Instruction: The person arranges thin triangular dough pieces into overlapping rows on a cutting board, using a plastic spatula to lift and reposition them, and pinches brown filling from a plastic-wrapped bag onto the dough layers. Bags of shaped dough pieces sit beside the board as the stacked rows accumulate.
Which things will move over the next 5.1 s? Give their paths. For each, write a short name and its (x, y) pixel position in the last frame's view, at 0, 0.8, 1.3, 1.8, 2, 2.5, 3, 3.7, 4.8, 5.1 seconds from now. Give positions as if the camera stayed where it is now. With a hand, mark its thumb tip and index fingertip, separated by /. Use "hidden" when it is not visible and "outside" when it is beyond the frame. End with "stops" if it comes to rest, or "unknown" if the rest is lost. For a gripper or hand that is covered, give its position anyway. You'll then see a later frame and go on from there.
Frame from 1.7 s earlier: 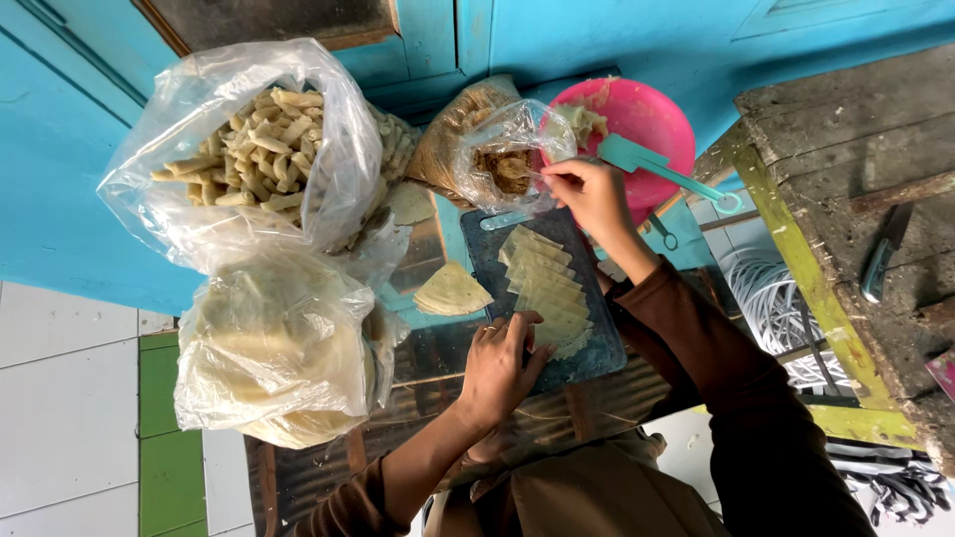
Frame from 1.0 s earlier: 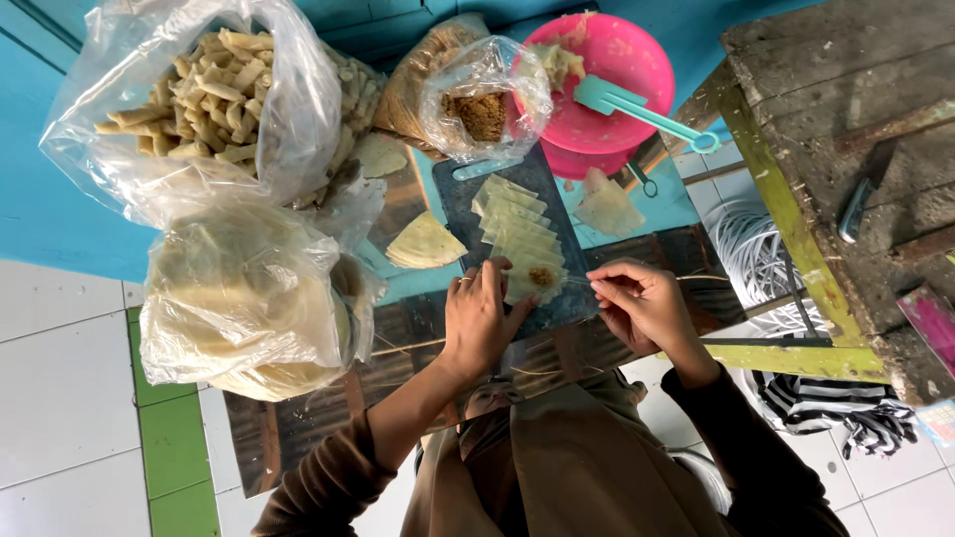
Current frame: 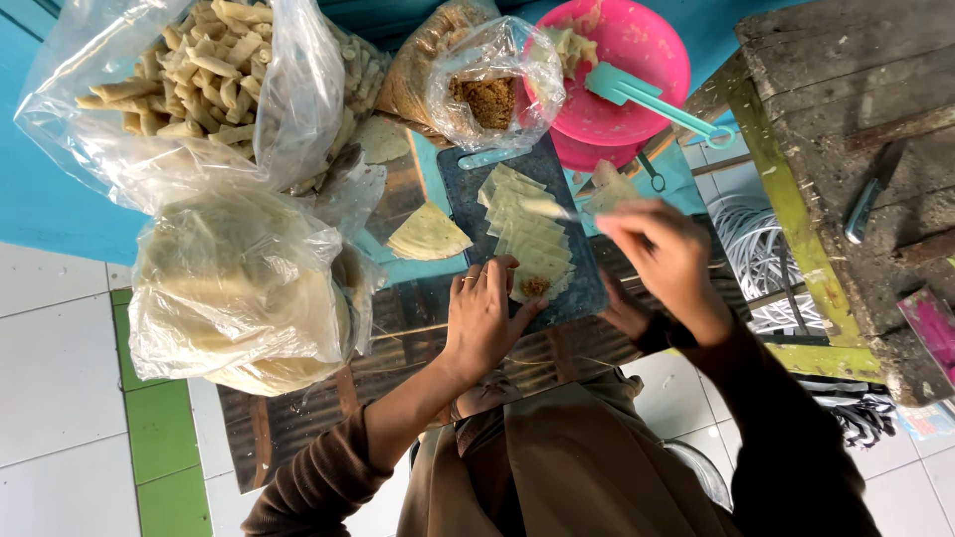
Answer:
ragged dough wrapper sheet: (609, 189) (612, 199) (628, 194) (629, 253) stops
small torn dough scrap: hidden hidden hidden (621, 185) (598, 207) (537, 270) (631, 240) (642, 224) stops
left hand: (543, 305)/(514, 267) (542, 310)/(525, 264) (539, 310)/(523, 264) (545, 306)/(519, 259) (546, 299)/(515, 255) (533, 291)/(517, 257) (526, 292)/(518, 274) (534, 302)/(528, 266) (505, 306)/(500, 297) (524, 297)/(509, 291)
right hand: (608, 224)/(613, 218) (635, 188)/(648, 178) (675, 181)/(686, 173) (628, 188)/(646, 182) (609, 206)/(619, 194) (554, 287)/(539, 254) (624, 239)/(629, 224) (548, 295)/(543, 286) (568, 279)/(581, 275) (569, 276)/(583, 266)

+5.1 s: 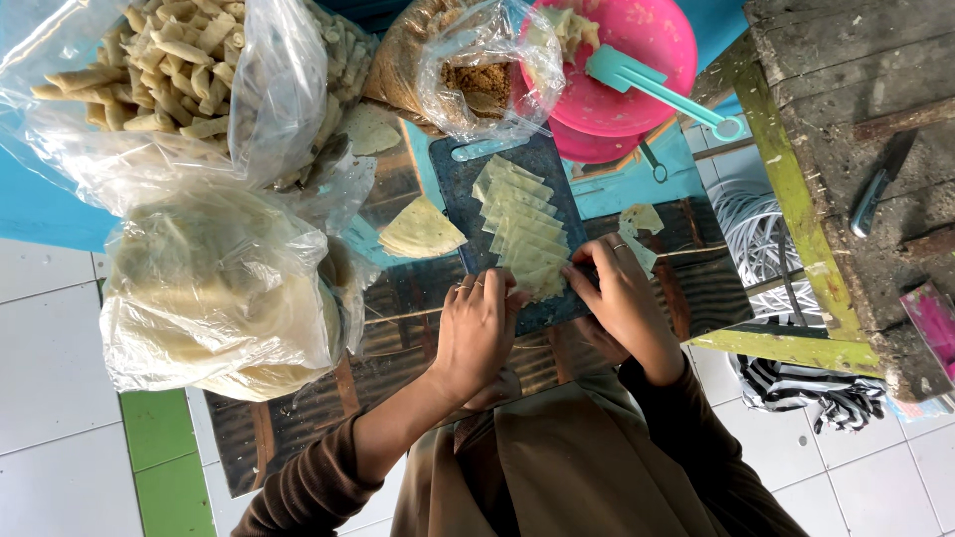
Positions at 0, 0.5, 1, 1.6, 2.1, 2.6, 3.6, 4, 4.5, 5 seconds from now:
thin triangular dough wrapper: (537, 280) (534, 282) (534, 281) (535, 282) (530, 272) (530, 269) (522, 269) (525, 272) (532, 274) (519, 253)
left hand: (521, 293)/(504, 287) (509, 300)/(503, 274) (514, 298)/(504, 273) (521, 313)/(519, 288) (517, 282)/(513, 279) (527, 284)/(522, 278) (517, 273)/(505, 268) (517, 276)/(513, 267) (524, 266)/(517, 261) (523, 268)/(502, 245)
right hand: (567, 271)/(581, 260) (566, 273)/(580, 259) (566, 271)/(581, 260) (556, 279)/(557, 272) (549, 290)/(544, 275) (543, 275)/(554, 263) (535, 268)/(540, 258) (543, 267)/(539, 257) (547, 265)/(545, 253) (567, 255)/(539, 241)

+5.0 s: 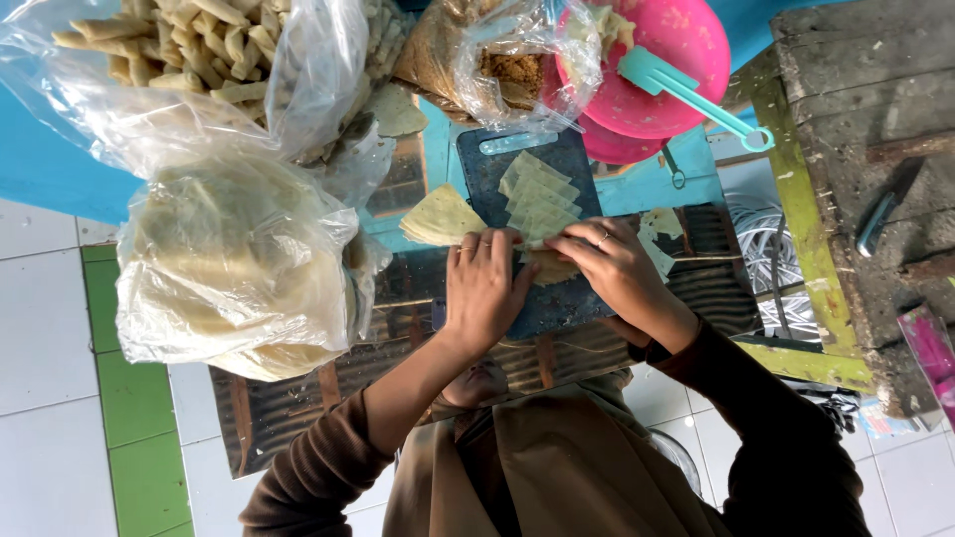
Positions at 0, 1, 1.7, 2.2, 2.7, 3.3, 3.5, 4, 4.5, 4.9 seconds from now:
small clear plastic spoon: hidden hidden hidden (540, 91) (550, 89) (574, 249) (576, 258) (572, 266) (584, 251) hidden
thin triangular dough wrapper: (536, 249) (224, 30) stops
left hand: (534, 264)/(515, 240) (540, 273)/(522, 267) (532, 273)/(524, 253) (531, 276)/(529, 252) (534, 274)/(529, 249) (549, 288)/(527, 241) (554, 281)/(526, 238) (558, 292)/(522, 238) (537, 287)/(516, 241) (530, 286)/(526, 248)
right hand: (578, 255)/(553, 239) (466, 11)/(470, 11) (535, 112)/(538, 81) (536, 84)/(532, 67) (562, 81)/(563, 65) (627, 263)/(624, 250) (628, 269)/(628, 258) (618, 295)/(624, 282) (630, 260)/(634, 252) (566, 105)/(578, 80)

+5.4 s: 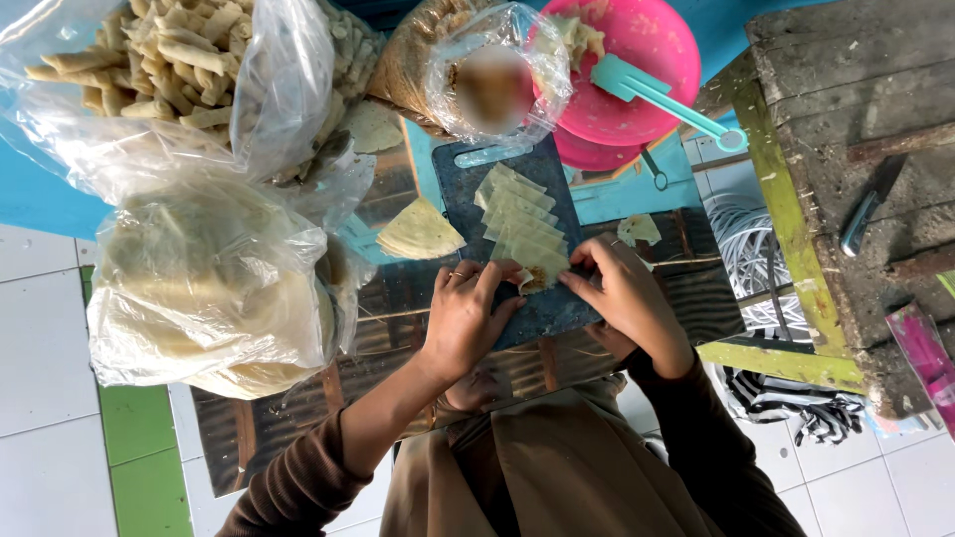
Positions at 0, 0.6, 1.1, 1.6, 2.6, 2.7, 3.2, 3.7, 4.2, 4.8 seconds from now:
thin triangular dough wrapper: (539, 272) (534, 273) (527, 264) (528, 264) (529, 269) (525, 268) (524, 265) (524, 266) (547, 207) hidden
left hand: (518, 304)/(515, 273) (509, 289)/(515, 281) (509, 277)/(519, 267) (518, 264)/(506, 260) (518, 273)/(508, 264) (517, 270)/(507, 263) (514, 271)/(503, 259) (519, 260)/(499, 256) (520, 275)/(500, 264) (519, 269)/(511, 251)
right hand: (564, 277)/(579, 261) (551, 289)/(549, 269) (546, 266)/(544, 255) (541, 259)/(544, 250) (540, 260)/(535, 254) (534, 261)/(537, 251) (543, 263)/(534, 252) (543, 263)/(537, 253) (569, 213)/(563, 193) (439, 97)/(433, 86)

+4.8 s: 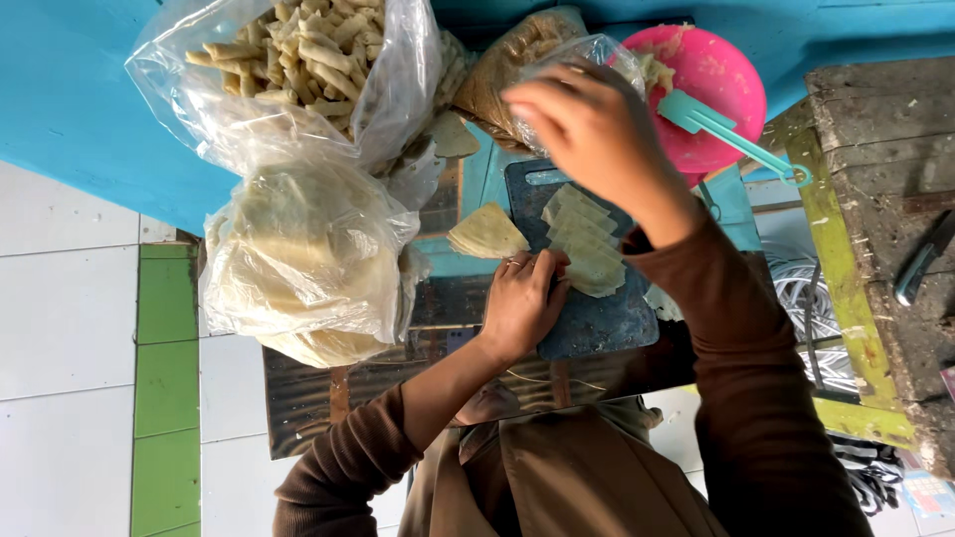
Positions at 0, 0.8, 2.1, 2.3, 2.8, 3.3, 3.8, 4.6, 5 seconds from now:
small clear plastic spoon: hidden hidden (608, 211) (601, 256) (606, 276) (610, 268) hidden hidden hidden
left hand: (565, 284)/(560, 265) (569, 299)/(539, 260) (572, 287)/(547, 245) (573, 286)/(544, 243) (575, 292)/(547, 242) (575, 291)/(549, 239) (564, 290)/(557, 249) (552, 302)/(579, 266) (570, 282)/(562, 259)
right hand: (523, 109)/(519, 99) (583, 137)/(593, 126) (656, 219)/(649, 207) (648, 265)/(643, 255) (659, 290)/(654, 276) (659, 270)/(652, 258) (602, 203)/(618, 193) (601, 276)/(599, 259) (594, 276)/(590, 267)

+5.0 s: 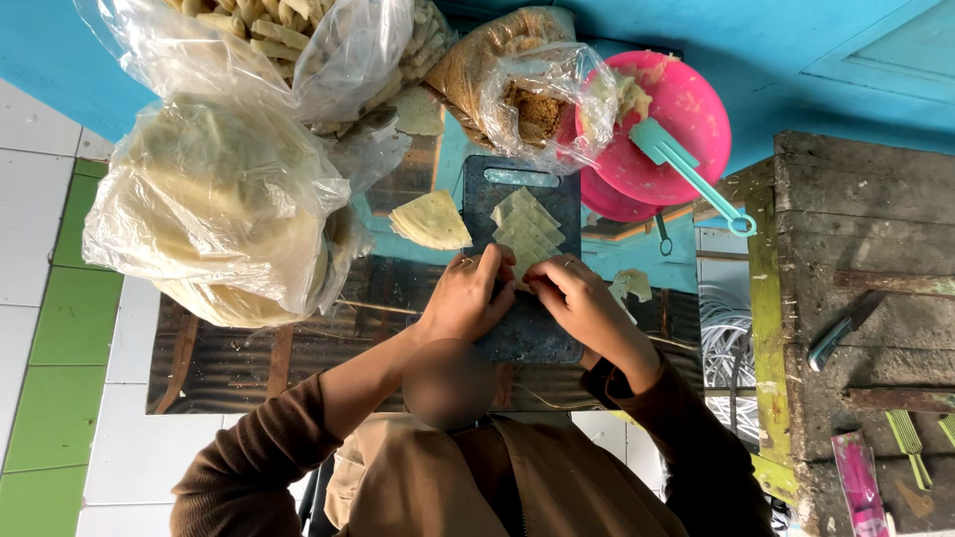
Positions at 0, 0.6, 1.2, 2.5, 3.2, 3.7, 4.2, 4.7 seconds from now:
thin triangular dough wrapper: (521, 274) (525, 274) (521, 278) (519, 268) (523, 169) hidden hidden hidden
left hand: (510, 288)/(507, 263) (501, 293)/(513, 278) (509, 274)/(504, 265) (512, 271)/(502, 248) (533, 275)/(513, 261) (528, 276)/(526, 250) (518, 276)/(516, 256) (516, 279)/(514, 257)
right hand: (535, 286)/(532, 276) (540, 287)/(540, 274) (537, 275)/(534, 267) (540, 273)/(533, 258) (546, 165)/(541, 151) (523, 75)/(530, 71) (566, 121)/(556, 107) (540, 119)/(542, 100)

